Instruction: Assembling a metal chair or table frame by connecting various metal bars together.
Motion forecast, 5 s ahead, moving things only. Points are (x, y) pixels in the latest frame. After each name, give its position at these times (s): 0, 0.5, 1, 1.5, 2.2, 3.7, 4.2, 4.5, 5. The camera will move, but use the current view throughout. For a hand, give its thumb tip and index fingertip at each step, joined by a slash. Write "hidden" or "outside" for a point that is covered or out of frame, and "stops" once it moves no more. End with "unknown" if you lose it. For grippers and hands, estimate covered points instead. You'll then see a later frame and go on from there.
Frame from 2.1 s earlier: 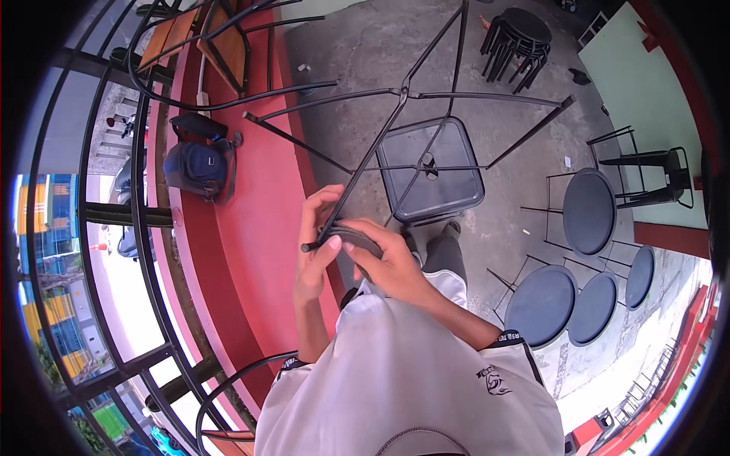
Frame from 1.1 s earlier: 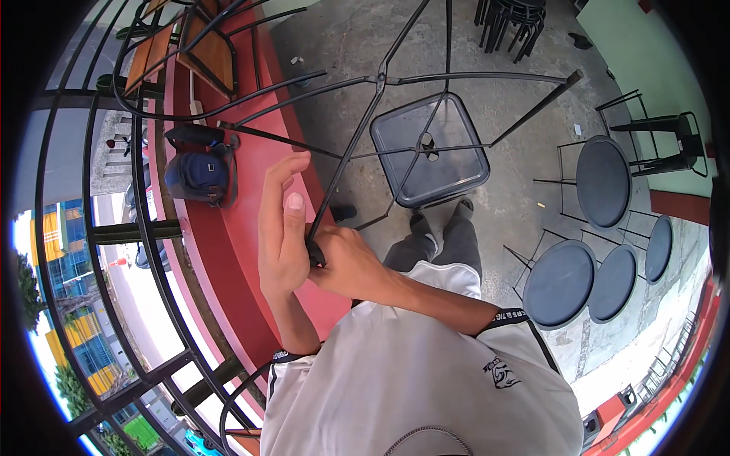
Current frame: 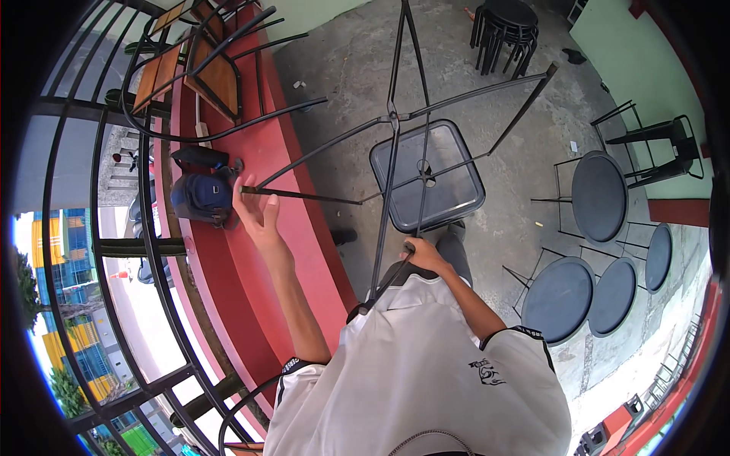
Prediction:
black metal table frame: (395, 119) (494, 138) (490, 126) (477, 123) (459, 124) (492, 123) (498, 134) (501, 133) (486, 119)
folded dark gray cloth: (408, 249) (489, 250) (525, 225) (471, 229) (489, 139) (462, 290) (412, 312) (414, 317) (474, 255)
left hand: (270, 195)/(248, 177) (397, 242)/(389, 260) (439, 266)/(421, 284) (433, 260)/(414, 280) (442, 258)/(429, 272) (439, 255)/(426, 268) (444, 261)/(431, 275) (453, 272)/(438, 277) (435, 276)/(434, 267)
right hand: (399, 255)/(409, 249) (480, 253)/(487, 245) (516, 226)/(526, 217) (472, 232)/(467, 226) (495, 151)/(481, 124) (470, 300)/(460, 278) (403, 322)/(404, 300) (409, 313)/(404, 308) (478, 261)/(466, 238)

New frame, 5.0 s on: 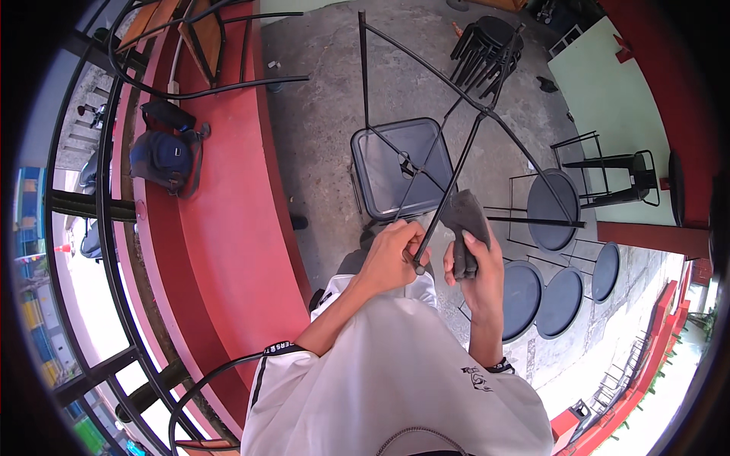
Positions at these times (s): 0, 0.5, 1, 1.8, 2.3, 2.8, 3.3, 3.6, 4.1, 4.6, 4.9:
black metal table frame: (484, 113) (483, 112) (485, 130) (447, 120) (438, 118) (464, 153) (474, 139) (509, 136) (506, 139) (491, 130) (505, 142)
folded dark gray cloth: (465, 228) (403, 256) (379, 243) (376, 232) (398, 237) (444, 227) (496, 216) (491, 233) (489, 146) (495, 153) (415, 215)
left hand: (415, 253)/(417, 243) (415, 112)/(414, 77) (494, 117)/(479, 83) (496, 118)/(487, 89) (386, 20)/outside (331, 73)/(331, 81) (366, 200)/(368, 208) (399, 230)/(398, 233) (402, 226)/(393, 218) (396, 226)/(389, 221) (395, 225)/(392, 219)
right hand: (471, 232)/(458, 212) (376, 276)/(381, 255) (365, 253)/(370, 248) (368, 237)/(371, 229) (388, 242)/(394, 238) (439, 224)/(444, 227) (493, 217)/(495, 214) (492, 237)/(490, 227) (489, 180)/(490, 127) (499, 187)/(489, 138) (426, 240)/(409, 198)

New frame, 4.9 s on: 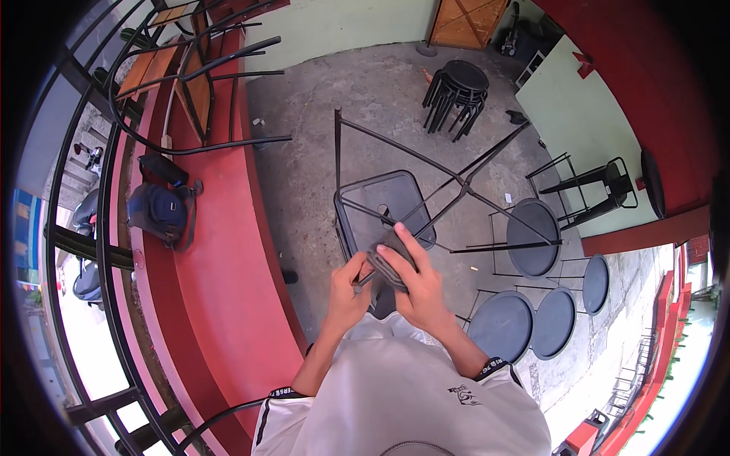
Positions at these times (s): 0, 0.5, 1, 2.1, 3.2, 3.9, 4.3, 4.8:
black metal table frame: (464, 186) (464, 188) (465, 200) (460, 201) (462, 187) (469, 199) (466, 204) (462, 226)
folded dark gray cloth: (390, 260) (402, 260) (352, 306) (445, 223) (370, 279) (352, 296) (346, 297) (339, 275)
left hand: (374, 270)/(372, 265) (373, 275)/(369, 256) (369, 271)/(369, 268) (356, 267)/(362, 267) (375, 273)/(370, 253) (367, 271)/(364, 263) (352, 291)/(342, 272) (323, 260)/(309, 236)
right hand: (403, 280)/(382, 245) (411, 281)/(390, 242) (329, 338)/(344, 311) (458, 219)/(450, 224) (359, 304)/(359, 291) (334, 316)/(336, 281) (323, 307)/(340, 298) (331, 283)/(340, 277)

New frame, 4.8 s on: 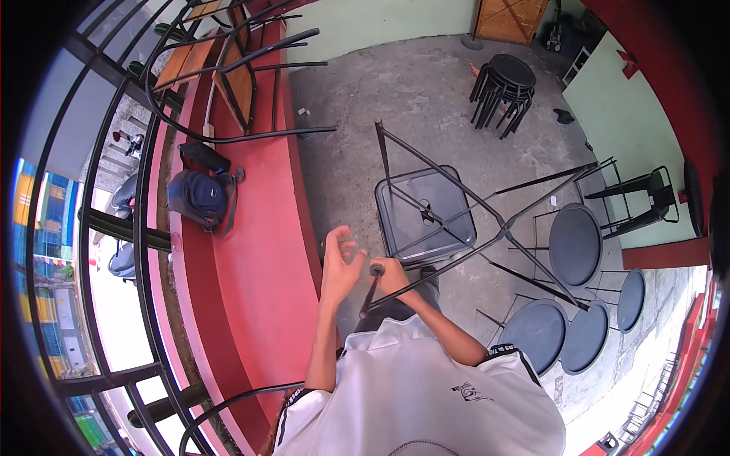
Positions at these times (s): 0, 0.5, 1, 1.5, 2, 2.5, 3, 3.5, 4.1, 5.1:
black metal table frame: (504, 229) (494, 217) (482, 171) (452, 143) (470, 147) (479, 156) (477, 159) (482, 157) (477, 151) (476, 155)
folded dark gray cloth: (376, 270) (376, 267) (453, 296) (497, 244) (456, 256) (469, 176) (483, 163) (400, 243) (394, 258) (433, 275)
left hand: (360, 254)/(348, 230) (397, 119)/(388, 136) (365, 203)/(358, 225) (364, 222)/(362, 240) (381, 230)/(373, 246) (390, 229)/(380, 248) (392, 229)/(383, 247) (399, 248)/(396, 245) (413, 257)/(413, 252) (366, 256)/(358, 235)
right hand: (368, 277)/(377, 272) (370, 274)/(377, 269) (442, 300)/(447, 298) (484, 244)/(489, 244) (457, 264)/(452, 254) (466, 195)/(461, 162) (475, 186)/(474, 149) (401, 282)/(373, 246) (376, 266)/(370, 251) (443, 259)/(428, 260)

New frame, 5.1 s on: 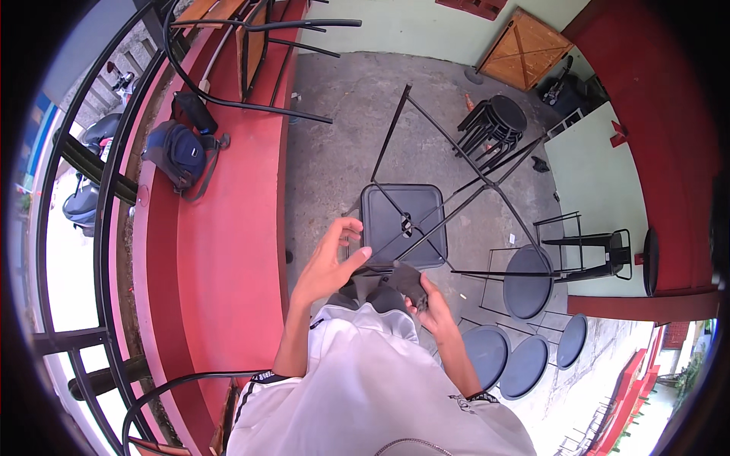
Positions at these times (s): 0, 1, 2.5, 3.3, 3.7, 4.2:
black metal table frame: (488, 184) (460, 185) (422, 202) (422, 202) hidden hidden
folded dark gray cloth: (407, 283) (360, 273) (471, 358) hidden hidden hidden
left hand: (364, 252)/(359, 230) (418, 238)/(432, 224) (558, 315)/(560, 316) (558, 191)/(559, 192) (561, 167)/(561, 169) (598, 158)/(599, 159)
right hand: (424, 269)/(407, 268) (356, 277)/(361, 261) (466, 377)/(464, 375) (524, 287)/(520, 285) (629, 275)/(625, 271) (640, 277)/(638, 279)

